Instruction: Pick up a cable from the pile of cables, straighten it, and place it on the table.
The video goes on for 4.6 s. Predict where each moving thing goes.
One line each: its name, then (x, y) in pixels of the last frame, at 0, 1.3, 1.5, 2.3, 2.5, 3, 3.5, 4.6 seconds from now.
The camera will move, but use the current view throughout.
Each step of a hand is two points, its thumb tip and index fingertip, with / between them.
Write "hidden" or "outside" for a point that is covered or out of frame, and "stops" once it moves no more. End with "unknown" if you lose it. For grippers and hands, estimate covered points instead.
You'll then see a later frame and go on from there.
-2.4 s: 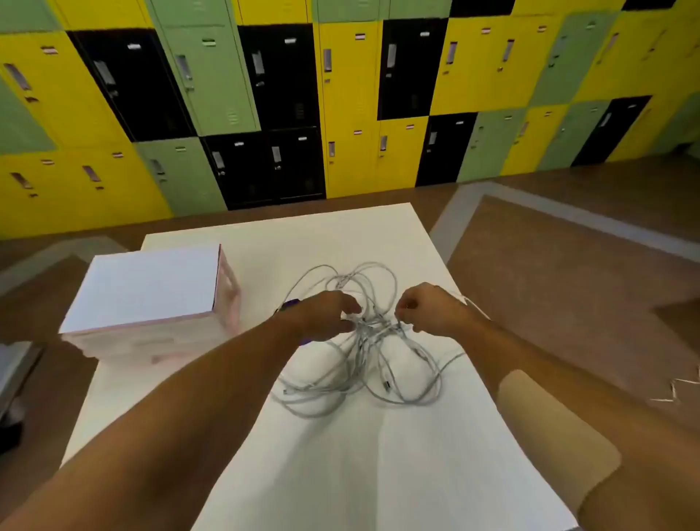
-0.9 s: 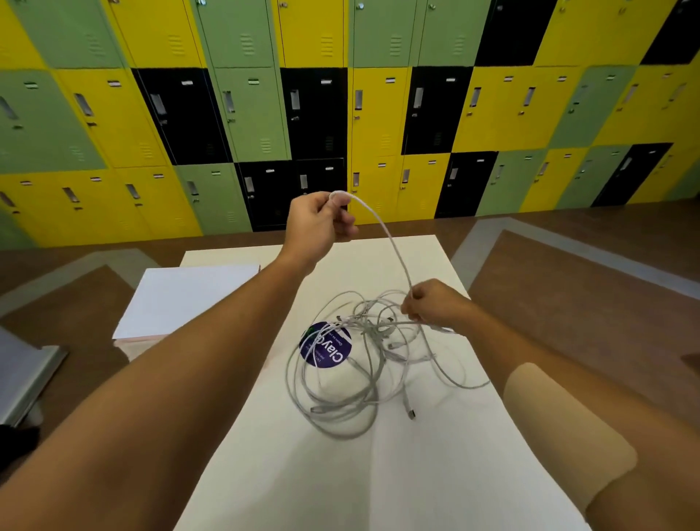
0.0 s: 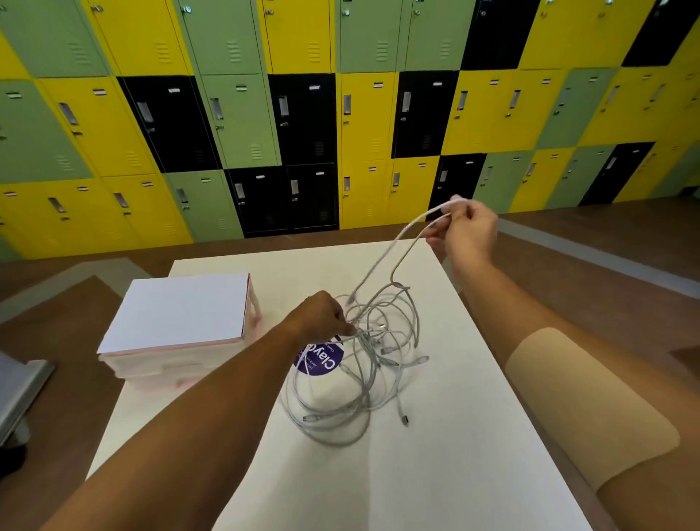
grey charging cable: hidden hidden (382, 286) (383, 256) (375, 231) (366, 132) (354, 121) (322, 177)
tangled pile of cables: (359, 359) (360, 359) (358, 362) (378, 381) (374, 379) (362, 372) (354, 352) (347, 353)
left hand: (356, 329)/(340, 334) (370, 277)/(361, 301) (369, 285)/(347, 302) (309, 294)/(321, 296) (320, 250)/(333, 249) (326, 154)/(341, 150) (322, 273)/(332, 266) (317, 284)/(312, 271)
right hand: (457, 204)/(441, 214) (392, 295)/(392, 291) (399, 283)/(397, 285) (470, 212)/(467, 213) (440, 226)/(438, 227) (385, 247)/(379, 248) (382, 147)/(377, 119) (341, 141)/(341, 165)

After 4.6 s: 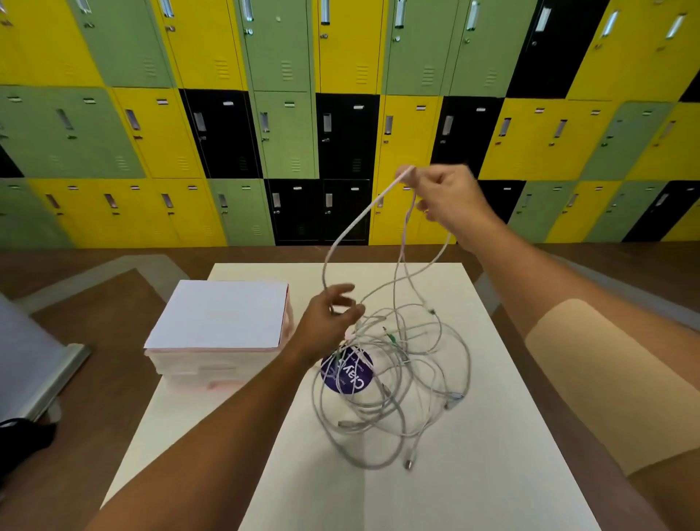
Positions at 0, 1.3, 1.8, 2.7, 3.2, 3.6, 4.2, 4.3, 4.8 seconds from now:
grey charging cable: (377, 199) (237, 222) (277, 261) (307, 407) (303, 450) (281, 452) (298, 425) (298, 423) (290, 433)
tangled pile of cables: (388, 378) (389, 378) (373, 392) (395, 361) (399, 370) stops
left hand: (360, 303)/(355, 289) (211, 232)/(221, 235) (259, 258)/(259, 268) (271, 463)/(273, 479) (253, 479)/(264, 481) (242, 486)/(246, 477) (226, 484)/(227, 480) (224, 481)/(226, 479) (237, 469)/(208, 441)
right hand: (403, 166)/(399, 189) (476, 347)/(469, 342) (340, 311)/(347, 296) (329, 362)/(321, 369) (299, 436)/(302, 420) (290, 451)/(291, 459) (318, 422)/(315, 431) (324, 422)/(318, 431) (295, 436)/(293, 443)

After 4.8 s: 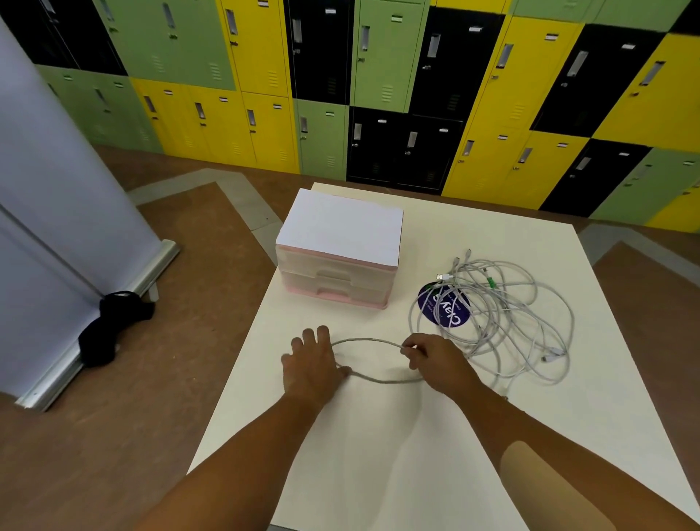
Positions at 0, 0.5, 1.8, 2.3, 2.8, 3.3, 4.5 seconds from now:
grey charging cable: (399, 346) (392, 329) (395, 403) (401, 408) (411, 437) (411, 408) (372, 386)
left hand: (347, 365)/(323, 336) (312, 341)/(310, 359) (283, 372)/(282, 377) (290, 373)/(286, 378) (268, 372)/(257, 376) (245, 370)/(244, 375) (303, 369)/(295, 371)
right hand: (405, 349)/(402, 355) (397, 327)/(395, 333) (319, 378)/(316, 380) (326, 378)/(333, 384) (354, 392)/(354, 391) (355, 390)/(350, 395) (380, 387)/(383, 392)

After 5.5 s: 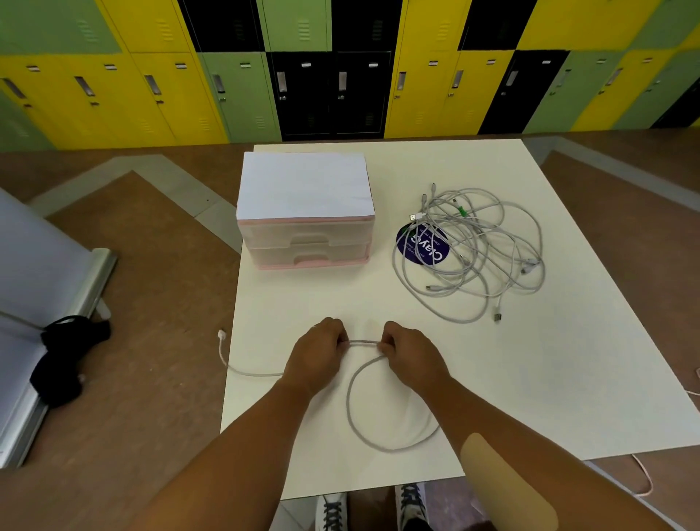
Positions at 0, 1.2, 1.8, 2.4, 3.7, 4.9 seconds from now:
grey charging cable: (375, 344) (419, 342) (436, 342) (448, 335) (491, 338) (455, 342)
left hand: (339, 342)/(339, 345) (390, 344)/(389, 333) (421, 342)/(424, 345) (416, 338)/(419, 343) (486, 340)/(487, 337) (524, 339)/(521, 329)
right hand: (384, 343)/(389, 347) (429, 343)/(433, 350) (450, 344)/(462, 358) (506, 336)/(501, 340) (528, 334)/(526, 338) (560, 334)/(570, 342)

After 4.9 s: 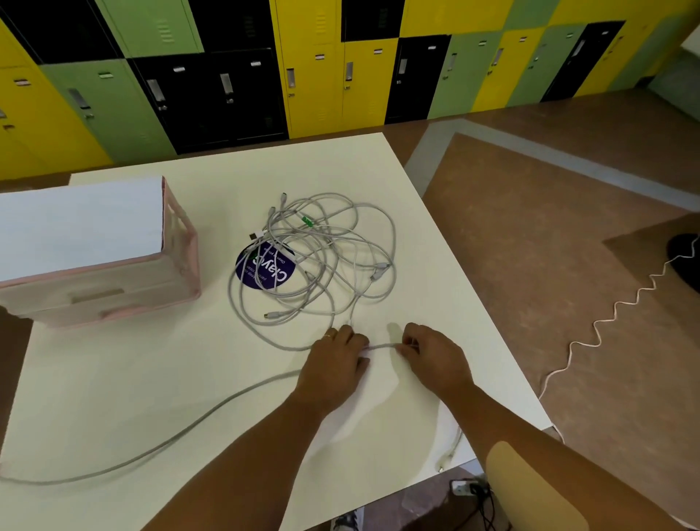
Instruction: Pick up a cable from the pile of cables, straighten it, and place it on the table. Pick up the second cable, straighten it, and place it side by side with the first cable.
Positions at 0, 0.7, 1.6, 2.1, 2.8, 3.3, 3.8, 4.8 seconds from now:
grey charging cable: (295, 373) (313, 379) (306, 383) (306, 382) (304, 368) (294, 371) stops
white charging cable: hidden hidden hidden hidden hidden hidden (238, 142) (346, 108)
tangled pile of cables: (311, 263) (311, 263) (311, 263) (311, 263) (311, 263) (311, 263) (295, 285) (290, 298)
left hand: (364, 356)/(365, 344) (384, 340)/(378, 340) (383, 340)/(379, 340) (369, 349)/(382, 342) (295, 355)/(301, 340) (280, 325)/(284, 328) (233, 283)/(245, 287) (232, 247)/(204, 206)
right hand: (401, 343)/(410, 350) (465, 326)/(460, 331) (500, 323)/(489, 321) (503, 326)/(492, 322) (464, 316)/(462, 287) (301, 335)/(294, 325) (228, 137)/(216, 145) (222, 146)/(201, 148)

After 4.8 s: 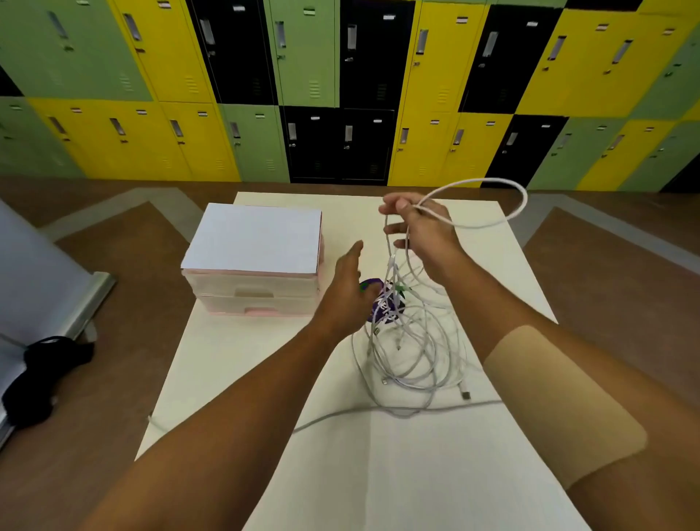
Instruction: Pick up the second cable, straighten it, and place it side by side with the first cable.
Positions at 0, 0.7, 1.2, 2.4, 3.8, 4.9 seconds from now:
white charging cable: (523, 195) (555, 128) (508, 199) (449, 329) (345, 337) (347, 342)
tangled pile of cables: (407, 339) (408, 292) (396, 292) stops
left hand: (380, 284)/(364, 245) (384, 276)/(371, 250) (362, 241)/(359, 236) (327, 310)/(331, 331) (136, 403)/(159, 399) (129, 404)/(133, 407)
right hand: (402, 205)/(385, 203) (460, 63)/(432, 52) (448, 209)/(435, 227) (451, 315)/(479, 314) (191, 396)/(190, 403) (193, 416)/(204, 423)

